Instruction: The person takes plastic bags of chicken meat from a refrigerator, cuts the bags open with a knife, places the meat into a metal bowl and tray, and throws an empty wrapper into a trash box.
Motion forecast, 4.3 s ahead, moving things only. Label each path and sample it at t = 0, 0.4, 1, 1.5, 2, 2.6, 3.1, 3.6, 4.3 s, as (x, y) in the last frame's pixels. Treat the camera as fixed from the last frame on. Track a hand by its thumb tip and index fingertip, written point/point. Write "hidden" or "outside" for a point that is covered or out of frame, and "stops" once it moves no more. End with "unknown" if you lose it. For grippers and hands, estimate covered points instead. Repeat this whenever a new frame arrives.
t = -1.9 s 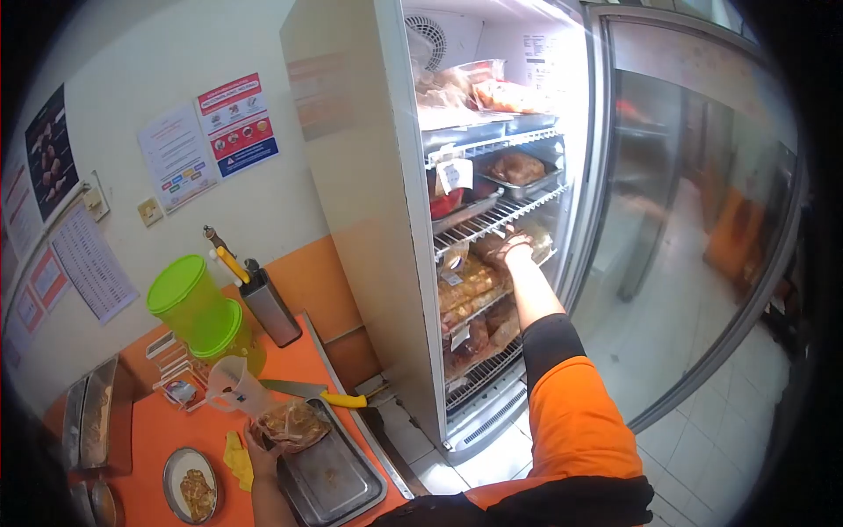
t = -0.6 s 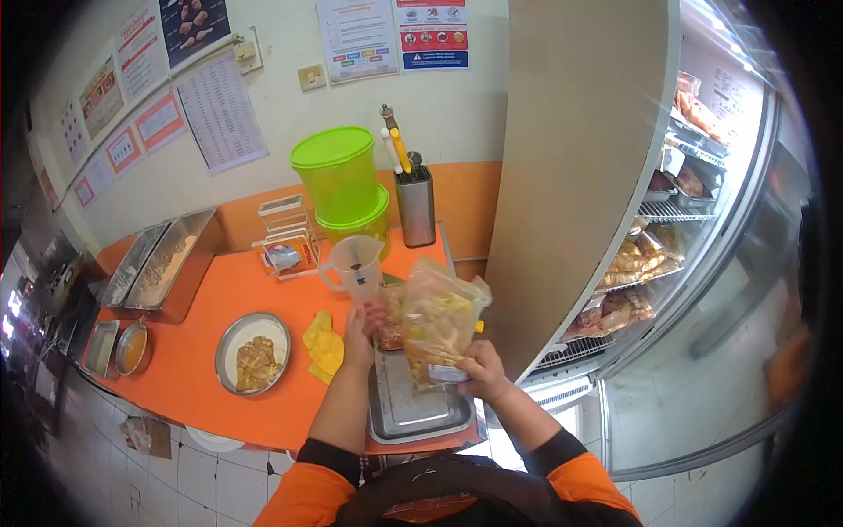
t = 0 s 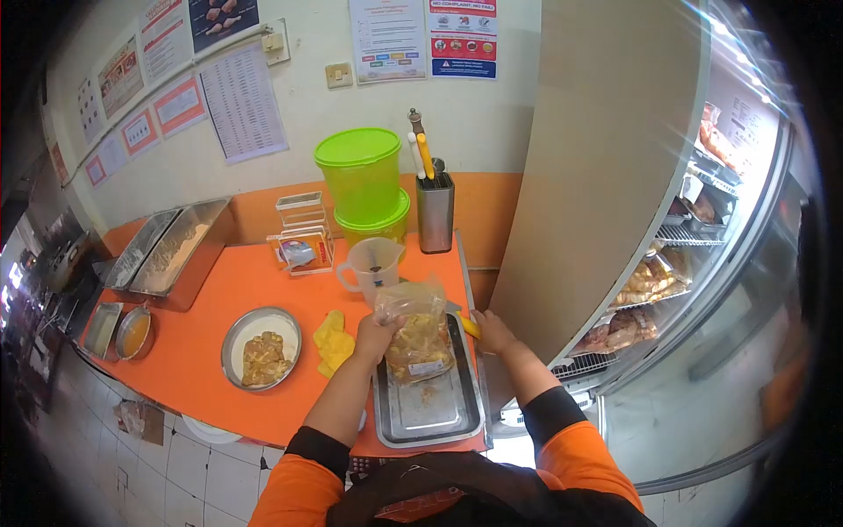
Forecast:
yellow-handled knife: (461, 318) (463, 322) (491, 375) (486, 372) (496, 359) (460, 312) stops
plastic bag of marinated chicken: (419, 337) (419, 333) (428, 325) (436, 335) (418, 333) (420, 329) (423, 333) (419, 336) (427, 355)
left hand: (403, 318)/(401, 312) (399, 296)/(401, 293) (403, 281)/(403, 296) (420, 315)/(423, 302) (383, 309)/(386, 306) (382, 292)/(389, 302) (381, 283)/(390, 283) (385, 262)/(391, 267) (409, 340)/(391, 328)
right hand: (478, 340)/(476, 313) (471, 346)/(478, 323) (528, 431)/(540, 417) (523, 423)/(536, 408) (536, 408)/(547, 392) (460, 335)/(467, 318) (407, 343)/(412, 346) (423, 389)/(432, 387) (445, 331)/(446, 344)

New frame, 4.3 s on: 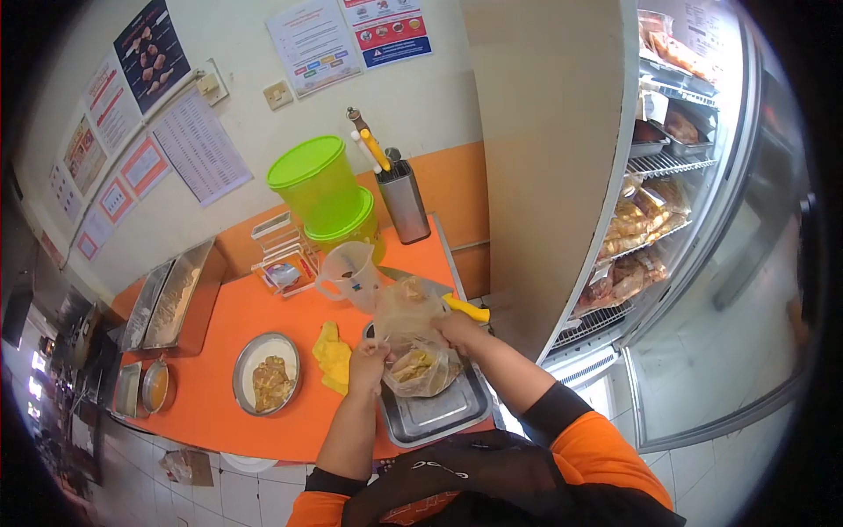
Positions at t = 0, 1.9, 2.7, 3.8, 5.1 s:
yellow-handled knife: (441, 295) (441, 295) (441, 295) (478, 302) (435, 370)
plastic bag of marinated chicken: (416, 349) (407, 333) stops
plastic bag of marinated chicken: hidden (634, 211) (522, 364) (400, 336) (402, 339)
left hand: (389, 340)/(373, 331) (406, 362)/(375, 348) (440, 399)/(431, 375) (369, 307)/(369, 307) (365, 313)/(371, 312)
right hand: (428, 322)/(432, 334) (623, 221)/(629, 212) (546, 376)/(555, 371) (489, 324)/(502, 322) (463, 406)/(485, 392)

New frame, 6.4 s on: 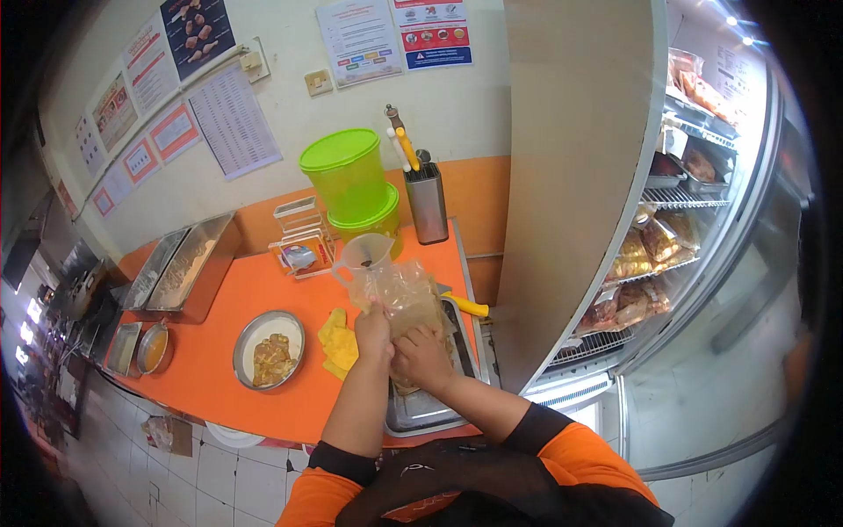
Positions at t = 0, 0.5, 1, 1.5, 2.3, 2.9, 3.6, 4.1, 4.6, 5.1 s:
plastic bag of marinated chicken: (411, 323) (418, 330) (420, 336) (417, 358) (419, 380) (441, 358) stops
plastic bag of marinated chicken: (669, 241) (669, 241) (669, 241) (669, 241) (669, 241) (669, 241) (671, 242) (633, 342) (450, 346) (519, 347)
left hand: (375, 298)/(384, 301) (386, 289)/(391, 300) (389, 285)/(385, 289) (383, 307)/(398, 308) (423, 396)/(395, 356) (423, 378)/(391, 356) (424, 423)/(413, 416) (561, 389)/(553, 359) (459, 374)/(446, 350) (483, 374)/(484, 347)
right hand: (394, 354)/(396, 345) (404, 358)/(410, 359) (417, 392)/(421, 390) (428, 350)/(439, 326) (451, 397)/(437, 367) (641, 271)/(655, 269) (671, 237)/(674, 230) (607, 381)/(639, 363) (486, 390)/(511, 332) (490, 375)/(500, 346)

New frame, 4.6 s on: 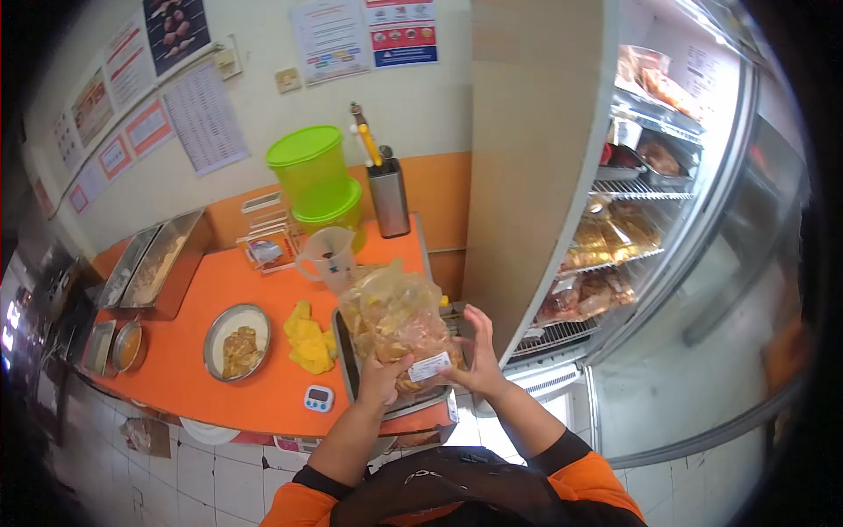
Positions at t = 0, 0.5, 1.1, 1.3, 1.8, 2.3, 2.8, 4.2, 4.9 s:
yellow-handled knife: (444, 300) (444, 300) (444, 300) (444, 300) (444, 300) (444, 300) (444, 300) (423, 303) (450, 389)
plastic bag of marinated chicken: (406, 332) (471, 334) (636, 230) (623, 229) stops
plastic bag of marinated chicken: (589, 244) (589, 244) (589, 244) (589, 244) (574, 247) (598, 237) (561, 308) (372, 352) (377, 346)
left hand: (415, 358)/(403, 336) (437, 357)/(436, 330) (476, 346)/(466, 319) (452, 355)/(438, 337) (419, 375)/(407, 367) (415, 370)/(406, 360) (407, 371)/(402, 363) (345, 334)/(341, 329) (346, 322)/(345, 325)
right hand: (441, 373)/(463, 317) (446, 360)/(456, 332) (633, 232)/(632, 229) (628, 226)/(630, 237) (574, 229)/(585, 222) (605, 225)/(617, 220) (572, 307)/(596, 302) (435, 320)/(433, 300) (513, 443)/(519, 417)

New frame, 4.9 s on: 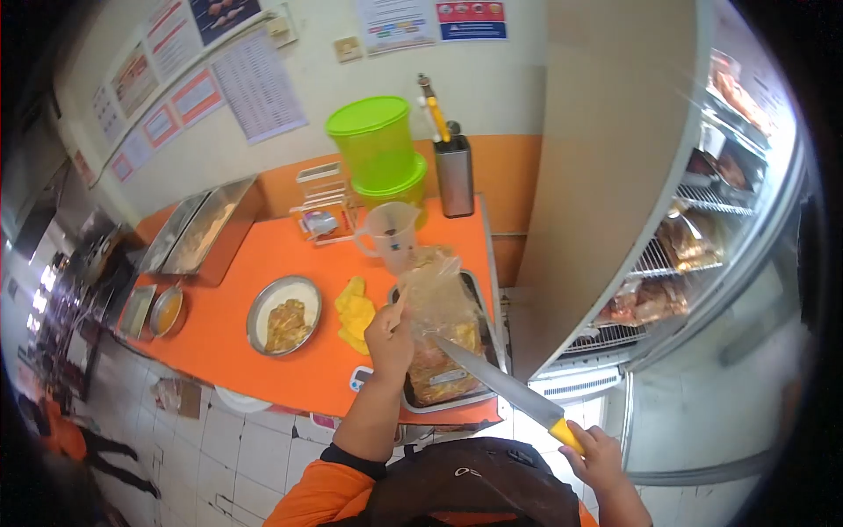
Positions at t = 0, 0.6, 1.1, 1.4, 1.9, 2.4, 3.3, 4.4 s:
yellow-handled knife: (507, 387) (462, 343) (549, 329) (484, 284) stops
plastic bag of marinated chicken: (439, 336) (464, 349) (436, 336) (437, 339) (433, 335) (437, 336) (436, 350) (449, 361)
left hand: (408, 308)/(407, 310) (478, 362)/(472, 346) (390, 316)/(396, 320) (401, 330)/(402, 335) (391, 318)/(394, 320) (374, 278)/(393, 277) (389, 289)/(403, 286) (411, 366)/(383, 348)
right hand: (560, 451)/(571, 425) (518, 416)/(528, 388) (568, 381)/(580, 362) (503, 309)/(511, 295) (421, 358)/(414, 346) (420, 358)/(431, 359) (441, 326)/(442, 329) (643, 522)/(638, 526)

